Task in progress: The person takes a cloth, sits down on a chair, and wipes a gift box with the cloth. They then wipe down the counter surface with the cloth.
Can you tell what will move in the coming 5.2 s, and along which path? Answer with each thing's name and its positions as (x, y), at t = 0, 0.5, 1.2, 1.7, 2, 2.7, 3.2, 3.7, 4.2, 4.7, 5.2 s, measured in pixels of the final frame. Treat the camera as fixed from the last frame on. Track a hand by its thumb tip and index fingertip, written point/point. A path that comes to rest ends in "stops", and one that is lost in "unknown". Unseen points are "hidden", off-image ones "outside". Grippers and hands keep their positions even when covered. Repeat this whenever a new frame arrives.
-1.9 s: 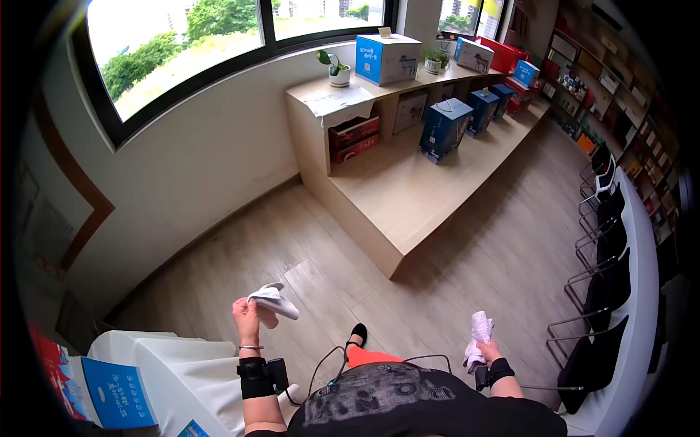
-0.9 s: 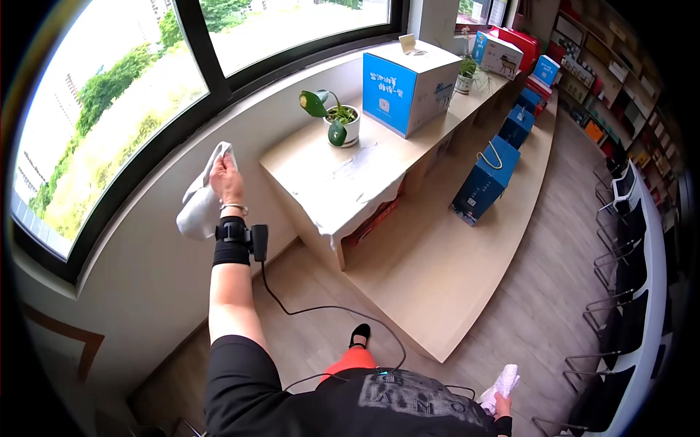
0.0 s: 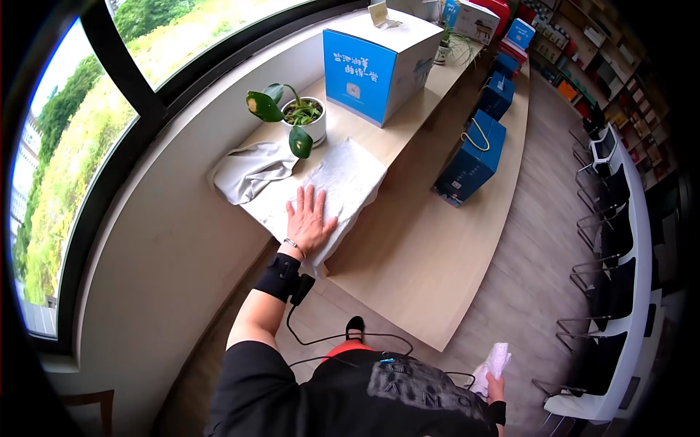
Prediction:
white cloth: (337, 194) (337, 194) (337, 194) (337, 194) (332, 205) (350, 232) (386, 273) (365, 270) (377, 272) (384, 286) (380, 278)
pink striped towel: (492, 367) (491, 367) (492, 367) (491, 367) (524, 320) (419, 222) (435, 235) (454, 249) (436, 262) (469, 239) (449, 262)
left hand: (336, 220)/(320, 191) (338, 234)/(340, 211) (329, 243)/(342, 224) (326, 253)/(337, 242) (327, 240)/(330, 236) (358, 262)/(360, 255) (380, 257)/(383, 257) (362, 245)/(369, 250) (380, 243)/(387, 252) (388, 303)/(396, 265) (387, 266)/(395, 255)
right hand: (487, 375)/(492, 368) (486, 375)/(492, 367) (488, 373)/(493, 366) (489, 372)/(490, 368) (526, 332)/(523, 321) (429, 224)/(413, 216) (448, 239)/(428, 231) (476, 251)/(445, 238) (458, 261)/(426, 244) (481, 241)/(462, 225) (471, 259)/(439, 244)

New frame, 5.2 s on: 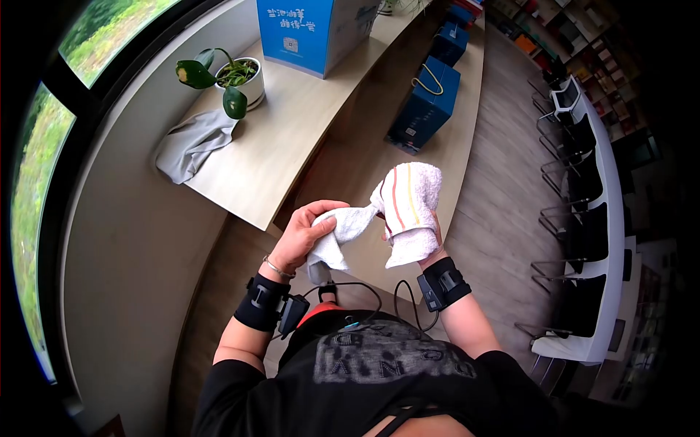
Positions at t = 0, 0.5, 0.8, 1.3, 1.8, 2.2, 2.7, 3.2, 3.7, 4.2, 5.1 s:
white cloth: (337, 235) (335, 232) (327, 233) (335, 222) (343, 222) (362, 216) (363, 213) (308, 198) (270, 164) (261, 171) (273, 150)
pink striped towel: (409, 208) (411, 198) (444, 195) (444, 225) (444, 196) (478, 171) (458, 137) (392, 92) (322, 112) (318, 107) (413, 139)
left hand: (338, 219)/(347, 206) (330, 213)/(341, 197) (318, 208)/(331, 193) (316, 185)/(332, 169) (309, 187)/(323, 170) (319, 197)/(333, 185) (317, 256)/(343, 230) (257, 202)/(275, 205) (236, 172)/(240, 173) (223, 192)/(220, 194) (288, 179)/(272, 154)
right hand: (433, 203)/(395, 190) (433, 189)/(396, 177) (451, 206)/(432, 189) (440, 256)/(432, 208) (440, 214)/(425, 192) (473, 188)/(450, 168) (454, 143)/(431, 132) (386, 99)/(376, 88) (318, 112)/(314, 109) (314, 107)/(309, 106) (414, 138)/(407, 132)

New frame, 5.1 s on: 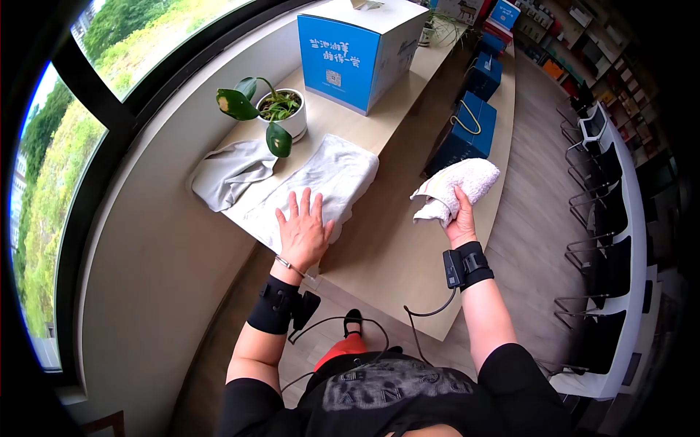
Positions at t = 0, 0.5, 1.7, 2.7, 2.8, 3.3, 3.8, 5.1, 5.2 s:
white cloth: (317, 191) (333, 202) stops
pink striped towel: (455, 187) (507, 290) (546, 411) (595, 392) (596, 389) (609, 366) (614, 355) (592, 396) (591, 396)
black chair with metal frame: (593, 345) (593, 345) (593, 345) (593, 345) (593, 345) (593, 345) (593, 345) (583, 361) (583, 360)
left hand: (332, 222)/(316, 196) (344, 190)/(331, 159) (550, 418)/(546, 410) (601, 386)/(594, 387) (602, 386)/(596, 385) (613, 359)/(611, 359) (615, 357)/(613, 354) (600, 356)/(599, 355) (599, 352)/(599, 353)
right hand: (457, 187)/(449, 179) (510, 293)/(503, 283) (540, 415)/(555, 403) (601, 394)/(598, 387) (599, 391)/(597, 387) (611, 370)/(609, 368) (610, 358)/(614, 357) (593, 397)/(598, 392) (593, 396)/(598, 392)

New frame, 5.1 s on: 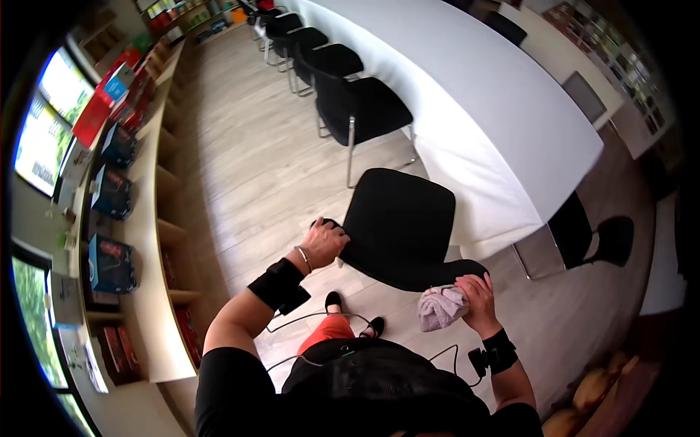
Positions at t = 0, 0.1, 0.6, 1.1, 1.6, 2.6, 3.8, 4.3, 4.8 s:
pink striped towel: (442, 307) (441, 307) (417, 314) (293, 241) (231, 256) (199, 202) (183, 221) (103, 239) (91, 243)
black chair with metal frame: (402, 235) (401, 235) (349, 260) (261, 263) (237, 259) (211, 242) (185, 248) (185, 248) hidden
left hand: (336, 247)/(346, 241) (329, 243)/(337, 240) (297, 325)/(296, 327) (247, 334)/(244, 334) (235, 312)/(232, 303) (214, 262)/(210, 259) (143, 357)/(148, 357) (128, 347)/(132, 348) (95, 281)/(95, 293)
right hand: (459, 297)/(459, 285) (459, 297)/(458, 284) (426, 300)/(422, 287) (303, 231)/(277, 211) (235, 273)/(237, 260) (204, 210)/(204, 204) (180, 227)/(189, 213) (104, 241)/(104, 234) (92, 244)/(92, 242)

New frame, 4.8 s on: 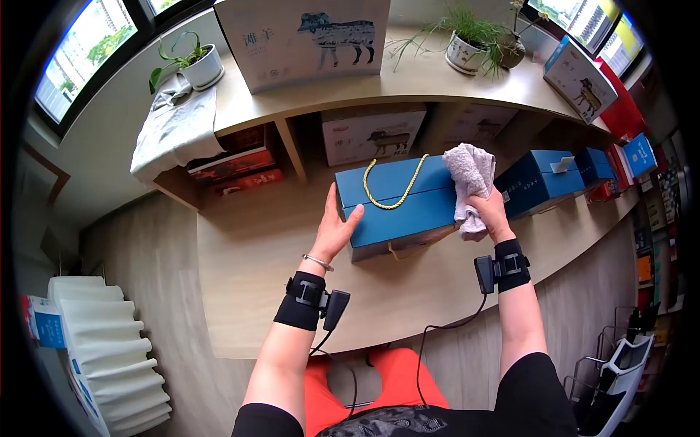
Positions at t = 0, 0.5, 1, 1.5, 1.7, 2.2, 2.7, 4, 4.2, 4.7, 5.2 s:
pink striped towel: (470, 184) (462, 221) (426, 304) (298, 379) (420, 281) (376, 321) (361, 376) (407, 298) (395, 329) (436, 358) (405, 304)
blue gift box with yellow rope handle: (398, 205) (384, 236) (349, 322) (373, 321) (355, 329) (351, 331) (359, 339) (352, 344) (352, 345) (332, 332) (338, 348)
left hand: (361, 211)/(331, 184) (340, 256)/(321, 227) (318, 377)/(294, 347) (309, 373)/(289, 352) (311, 375)/(286, 353) (312, 376)/(288, 355) (335, 351)/(328, 340) (317, 372)/(310, 348) (315, 371)/(310, 348) (308, 350)/(291, 328) (317, 377)/(307, 359)
right hand: (468, 198)/(471, 184) (459, 241)/(461, 222) (427, 323)/(455, 278) (322, 385)/(310, 369) (420, 295)/(431, 268) (384, 333)/(393, 311) (372, 377)/(376, 371) (405, 310)/(406, 295) (392, 328)/(394, 318) (414, 370)/(443, 351) (394, 313)/(414, 298)

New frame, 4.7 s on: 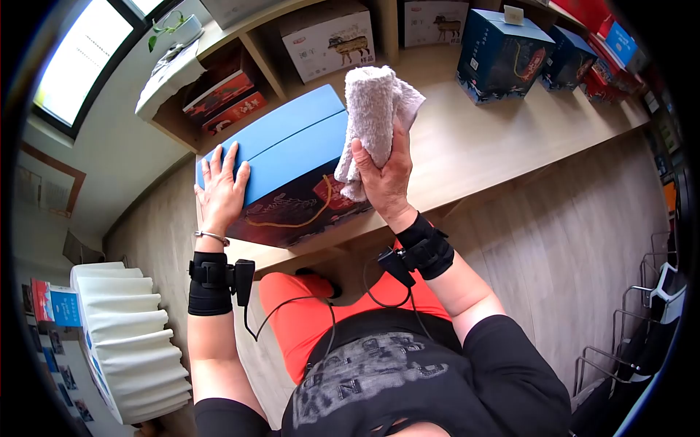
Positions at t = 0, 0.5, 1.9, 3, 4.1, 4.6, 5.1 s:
pink striped towel: (375, 118) (362, 129) (294, 210) (211, 144) (190, 222) (190, 225) (182, 227)
blue gift box with yellow rope handle: (282, 164) (272, 165) (255, 158) (234, 189) (222, 167) stops
left hand: (246, 167)/(233, 146) (250, 193)/(239, 165) (252, 187)/(240, 162) (237, 201)/(212, 180) (202, 249)/(182, 233) (197, 236)/(164, 240) (149, 257)/(147, 243)
right hand: (352, 143)/(382, 108) (346, 134)/(376, 130) (276, 228)/(285, 204) (226, 156)/(227, 130) (213, 211)/(204, 183) (209, 227)/(192, 202) (222, 175)/(206, 131)

